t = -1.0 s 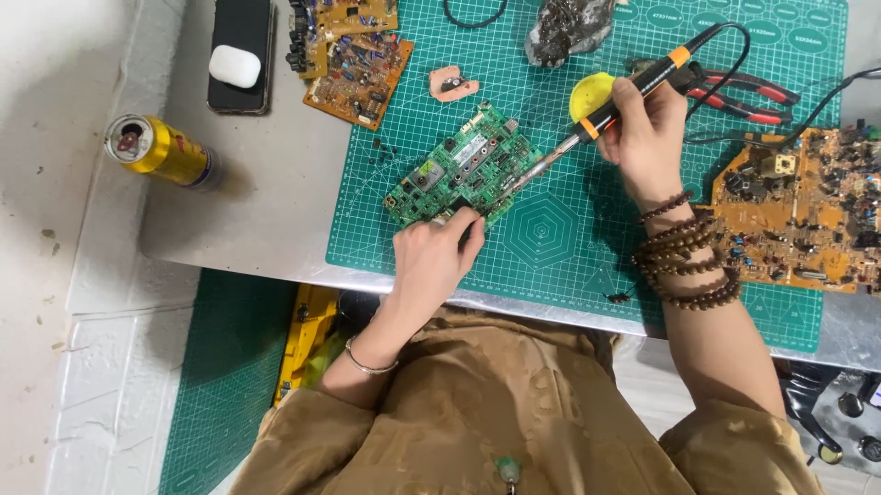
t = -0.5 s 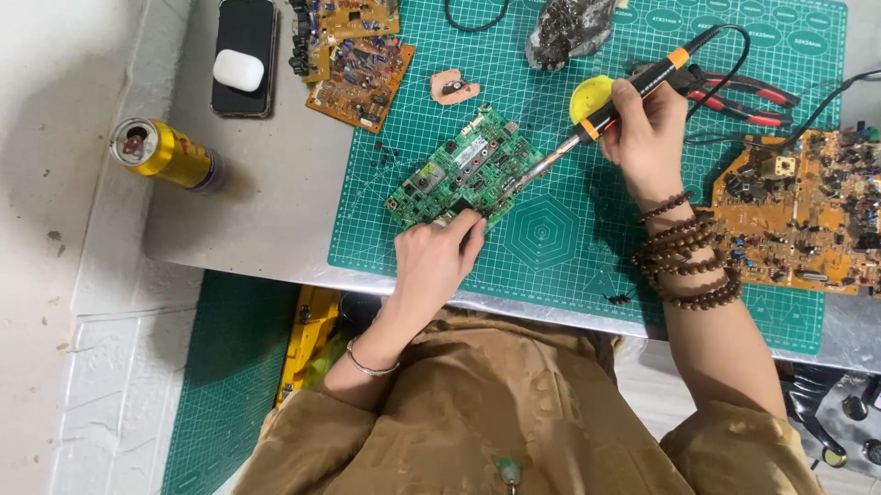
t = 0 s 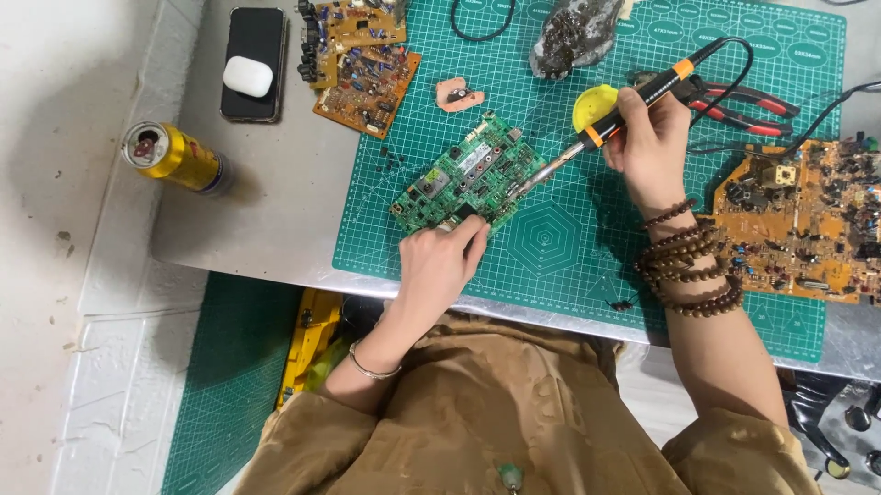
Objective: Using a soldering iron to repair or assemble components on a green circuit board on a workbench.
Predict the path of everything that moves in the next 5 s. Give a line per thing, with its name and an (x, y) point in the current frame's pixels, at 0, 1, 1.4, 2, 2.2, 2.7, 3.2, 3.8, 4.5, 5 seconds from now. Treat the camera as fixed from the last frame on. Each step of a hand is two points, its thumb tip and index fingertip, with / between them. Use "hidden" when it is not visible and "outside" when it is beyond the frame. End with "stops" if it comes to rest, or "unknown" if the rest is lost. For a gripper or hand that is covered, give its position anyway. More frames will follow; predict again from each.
right hand: (622, 87)/(618, 117) (630, 90)/(630, 118) (622, 94)/(620, 122) (622, 95)/(618, 124) (627, 94)/(622, 124) (630, 99)/(623, 126) (635, 104)/(626, 127) (632, 102)/(624, 126) (637, 99)/(628, 124) (630, 102)/(621, 128)

